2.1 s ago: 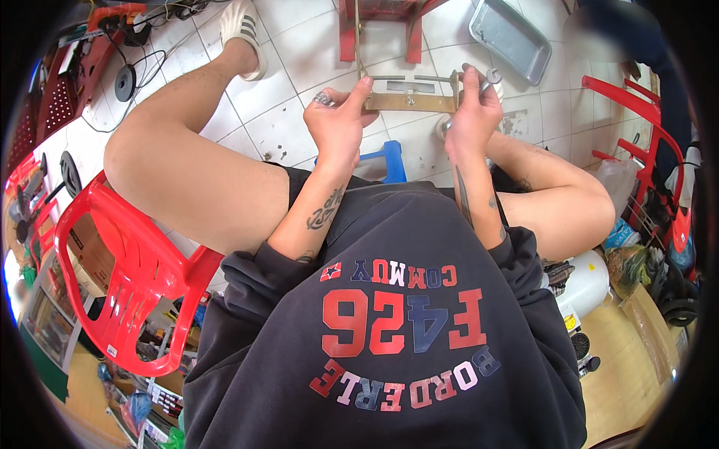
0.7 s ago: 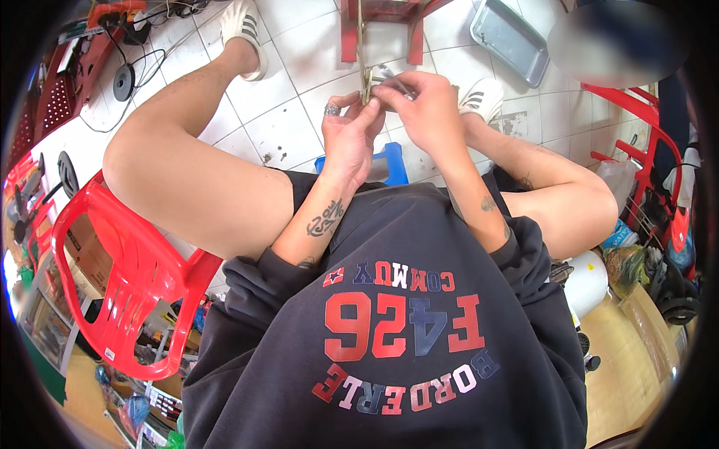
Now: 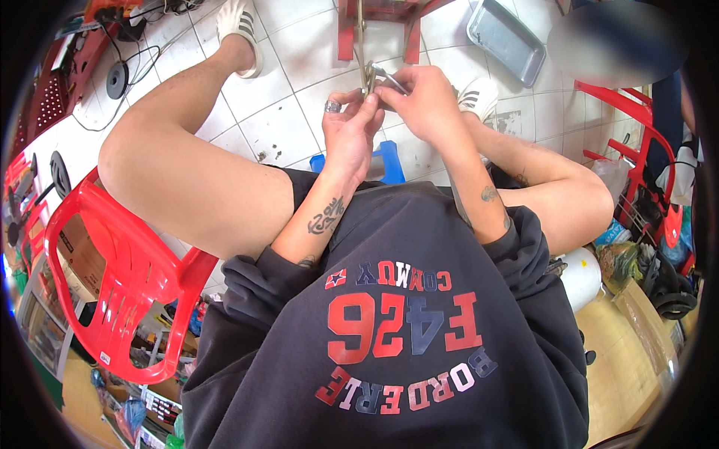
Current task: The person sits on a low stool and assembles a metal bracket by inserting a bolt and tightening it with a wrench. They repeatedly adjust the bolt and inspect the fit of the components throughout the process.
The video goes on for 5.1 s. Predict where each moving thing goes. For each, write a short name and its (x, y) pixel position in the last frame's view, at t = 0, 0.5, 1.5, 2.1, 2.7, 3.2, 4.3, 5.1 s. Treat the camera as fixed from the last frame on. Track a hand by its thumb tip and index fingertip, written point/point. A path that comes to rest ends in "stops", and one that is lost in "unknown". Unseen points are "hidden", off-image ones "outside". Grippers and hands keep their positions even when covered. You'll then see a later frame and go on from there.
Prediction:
brass-coloured slotted metal bracket: (370, 83) (370, 84) (370, 85) (369, 88) (371, 85) (370, 80) (406, 103) (404, 102)
silver wrench: (397, 84) (392, 91) (389, 80) (386, 83) (389, 86) (397, 73) stops

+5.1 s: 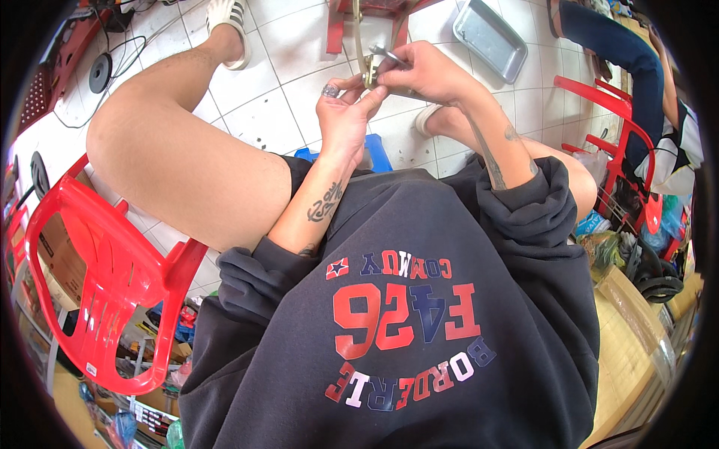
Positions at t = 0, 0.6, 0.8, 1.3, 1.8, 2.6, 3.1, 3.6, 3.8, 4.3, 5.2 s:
brass-coloured slotted metal bracket: (400, 91) (407, 92) (407, 91) (394, 91) (400, 91) (400, 87) (394, 74) (392, 90) (403, 94) (395, 91) (407, 87)
silver wrench: (395, 59) (393, 59) (392, 58) (391, 64) (392, 60) (397, 61) (400, 59) (384, 63) (386, 65) (388, 59) (379, 57)

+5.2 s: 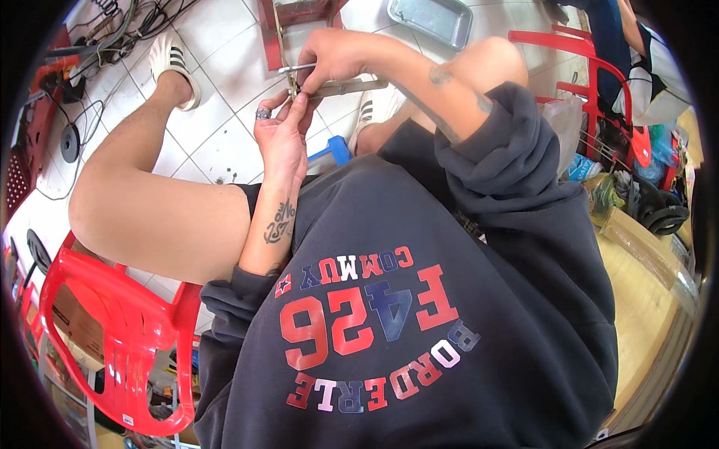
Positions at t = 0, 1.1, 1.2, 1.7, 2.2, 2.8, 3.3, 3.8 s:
left hand: (304, 97)/(291, 93) (307, 97)/(295, 91) (305, 97)/(294, 90) (308, 97)/(297, 90) (305, 97)/(293, 90) (314, 103)/(297, 95) (321, 97)/(294, 91) (306, 96)/(289, 94)

